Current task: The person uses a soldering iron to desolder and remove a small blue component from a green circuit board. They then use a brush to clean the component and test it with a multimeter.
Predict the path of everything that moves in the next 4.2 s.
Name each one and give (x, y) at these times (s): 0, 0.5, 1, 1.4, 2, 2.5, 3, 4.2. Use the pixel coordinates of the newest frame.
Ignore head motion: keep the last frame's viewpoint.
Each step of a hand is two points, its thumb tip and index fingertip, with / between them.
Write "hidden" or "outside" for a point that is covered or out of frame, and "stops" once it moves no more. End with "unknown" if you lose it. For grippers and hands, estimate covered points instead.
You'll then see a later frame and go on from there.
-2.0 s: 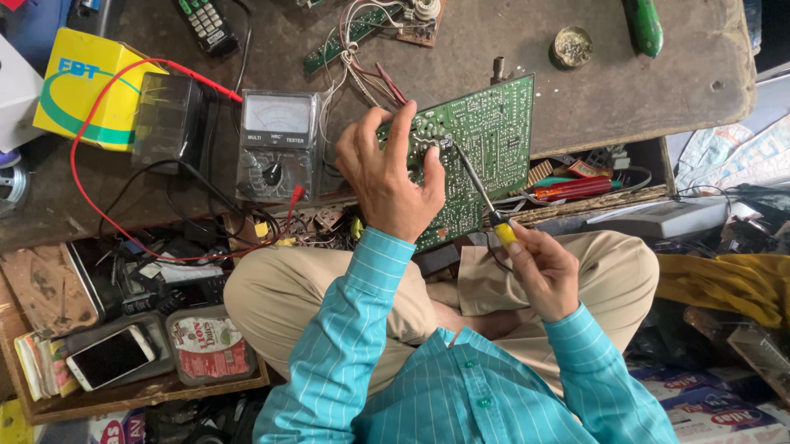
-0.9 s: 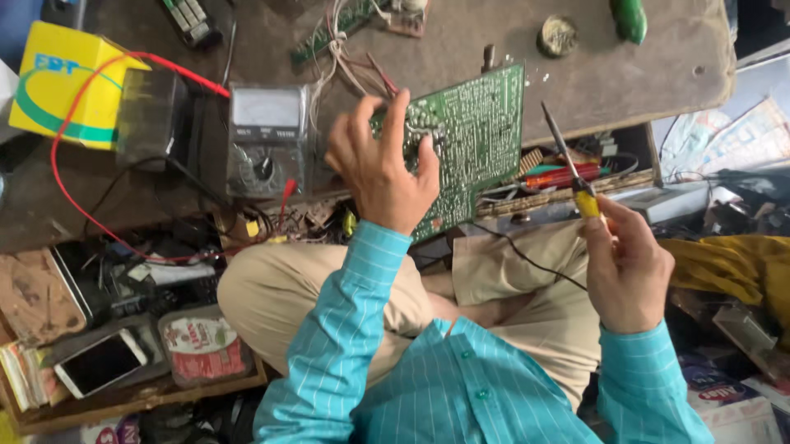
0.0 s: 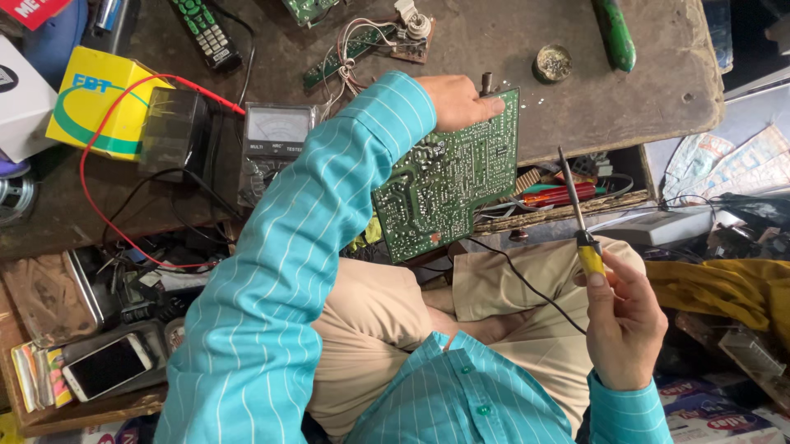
yellow-handled soldering iron: (584, 239) (523, 238) (502, 225) (499, 219) (495, 218) (507, 221) (580, 175) (499, 215)
left hand: (501, 103)/(464, 111) (498, 61)/(462, 78) (492, 77)/(459, 92) (491, 81)/(458, 96) (490, 83)/(457, 99) (490, 85)/(454, 102) (489, 74)/(451, 94) (462, 100)/(449, 109)
right hand: (597, 276)/(603, 252) (540, 273)/(543, 249) (517, 254)/(520, 233) (514, 248)/(516, 227) (514, 244)/(511, 226) (526, 250)/(524, 229) (595, 218)/(601, 200) (516, 244)/(517, 221)

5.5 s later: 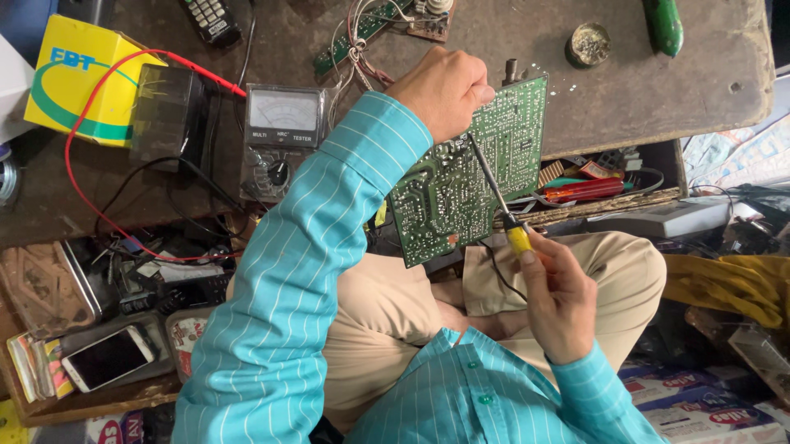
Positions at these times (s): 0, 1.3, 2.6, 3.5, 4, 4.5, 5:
yellow-handled soldering iron: (510, 222) (529, 213) (515, 216) (609, 199) (532, 224) (520, 219) (514, 221)
left hand: (493, 92)/(472, 97) (497, 90)/(455, 111) (496, 93)/(463, 111) (494, 81)/(488, 83) (499, 88)/(486, 81) (497, 90)/(484, 86) (498, 89)/(458, 110)
right hand: (528, 257)/(528, 234) (549, 242)/(552, 219) (539, 244)/(532, 227) (623, 231)/(632, 203) (547, 258)/(552, 234) (537, 252)/(540, 228) (536, 255)/(527, 236)

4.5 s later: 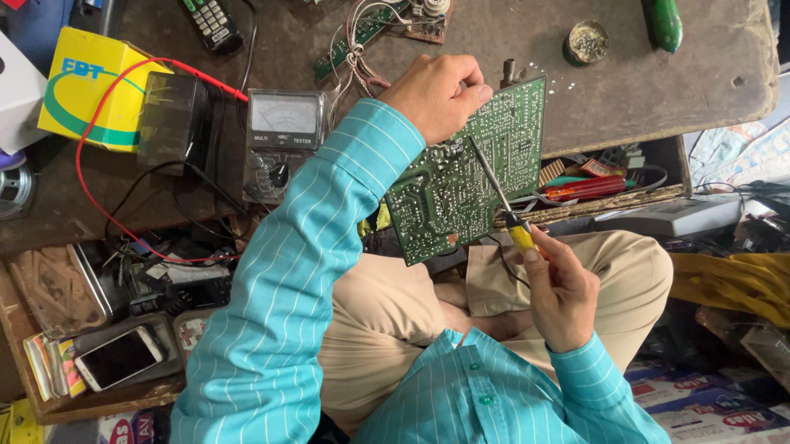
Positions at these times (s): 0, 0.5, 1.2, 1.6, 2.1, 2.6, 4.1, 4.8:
yellow-handled soldering iron: (513, 221) (508, 223) (500, 225) (659, 214) (537, 226) (514, 223) (639, 109) (558, 246)
left hand: (487, 93)/(475, 89) (488, 92)/(450, 113) (487, 91)/(447, 116) (487, 93)/(450, 112) (487, 93)/(443, 112) (486, 92)/(445, 112) (493, 88)/(447, 114) (507, 72)/(460, 88)
right hand: (531, 253)/(534, 229) (531, 256)/(522, 237) (516, 256)/(511, 237) (650, 246)/(661, 221) (558, 260)/(559, 233) (533, 257)/(534, 233) (658, 138)/(664, 130) (573, 280)/(580, 258)

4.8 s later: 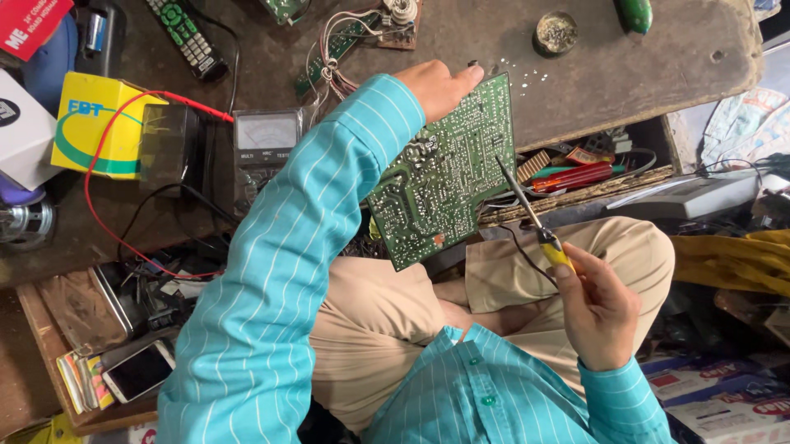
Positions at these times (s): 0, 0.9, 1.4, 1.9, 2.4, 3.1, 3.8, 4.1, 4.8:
yellow-handled soldering iron: (544, 236) (504, 225) (499, 220) (502, 216) (504, 216) (511, 224) (490, 229) (491, 232) (539, 215)
left hand: (479, 69)/(440, 89) (479, 78)/(445, 105) (477, 78)/(446, 103) (482, 75)/(451, 102) (480, 76)/(452, 100) (479, 82)/(445, 83) (480, 83)/(445, 80) (477, 84)/(443, 77) (481, 82)/(449, 83)
right hand: (562, 268)/(568, 246) (523, 254)/(527, 233) (519, 246)/(517, 228) (526, 238)/(521, 224) (527, 238)/(523, 222) (533, 248)/(531, 229) (512, 254)/(505, 236) (510, 264)/(510, 245) (561, 251)/(564, 224)

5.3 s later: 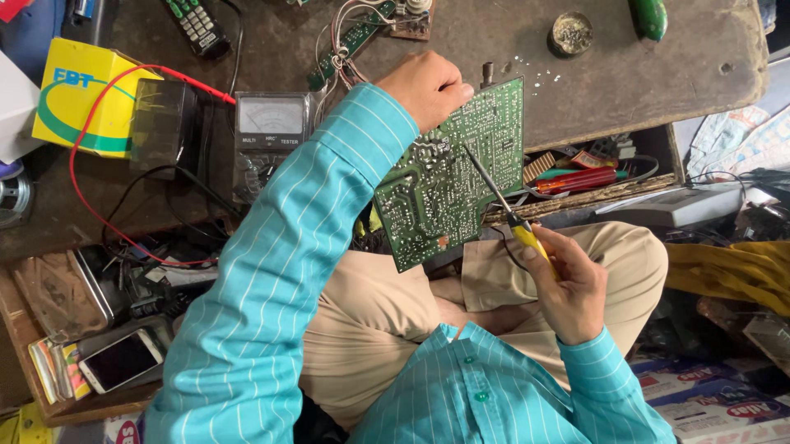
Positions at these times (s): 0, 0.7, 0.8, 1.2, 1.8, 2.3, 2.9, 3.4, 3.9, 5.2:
yellow-handled soldering iron: (512, 220) (577, 221) (664, 198) (551, 218) (514, 213) (507, 212) (509, 213) (520, 211) (515, 210) (596, 173)
left hand: (470, 90)/(445, 102) (479, 89)/(458, 98) (474, 90)/(456, 97) (456, 109)/(455, 102) stops
right hand: (530, 252)/(536, 229) (589, 249)/(590, 229) (650, 229)/(657, 215) (573, 243)/(583, 224) (532, 240)/(537, 218) (528, 237)/(525, 218) (529, 239)/(528, 219) (539, 242)/(541, 219) (535, 238)/(536, 217) (605, 200)/(618, 180)

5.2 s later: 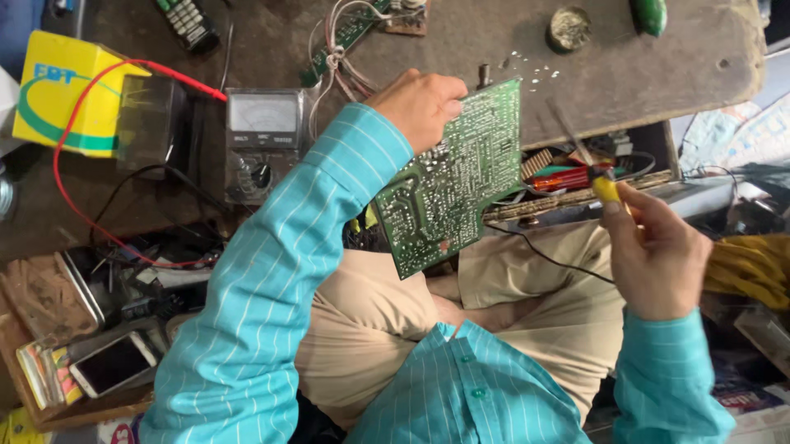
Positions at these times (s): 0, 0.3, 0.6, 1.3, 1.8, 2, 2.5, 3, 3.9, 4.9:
yellow-handled soldering iron: (597, 176) (543, 208) (518, 218) (500, 223) (496, 224) (497, 224) (497, 224) (495, 226) (537, 217) (510, 219)
left hand: (461, 111)/(452, 112) (458, 108)/(458, 105) (460, 103)/(454, 107) (461, 106)/(450, 108) (475, 105)/(432, 126) (478, 104)/(433, 132) (480, 97)/(439, 125) (485, 89)/(445, 117) (480, 89)/(440, 117) (485, 94)/(440, 115)
right hand: (606, 204)/(619, 184) (562, 245)/(570, 221) (540, 250)/(544, 227) (520, 256)/(518, 233) (512, 256)/(511, 236) (512, 257)/(511, 236) (514, 257)/(512, 236) (512, 259)/(510, 238) (551, 251)/(553, 224) (529, 250)/(532, 228)

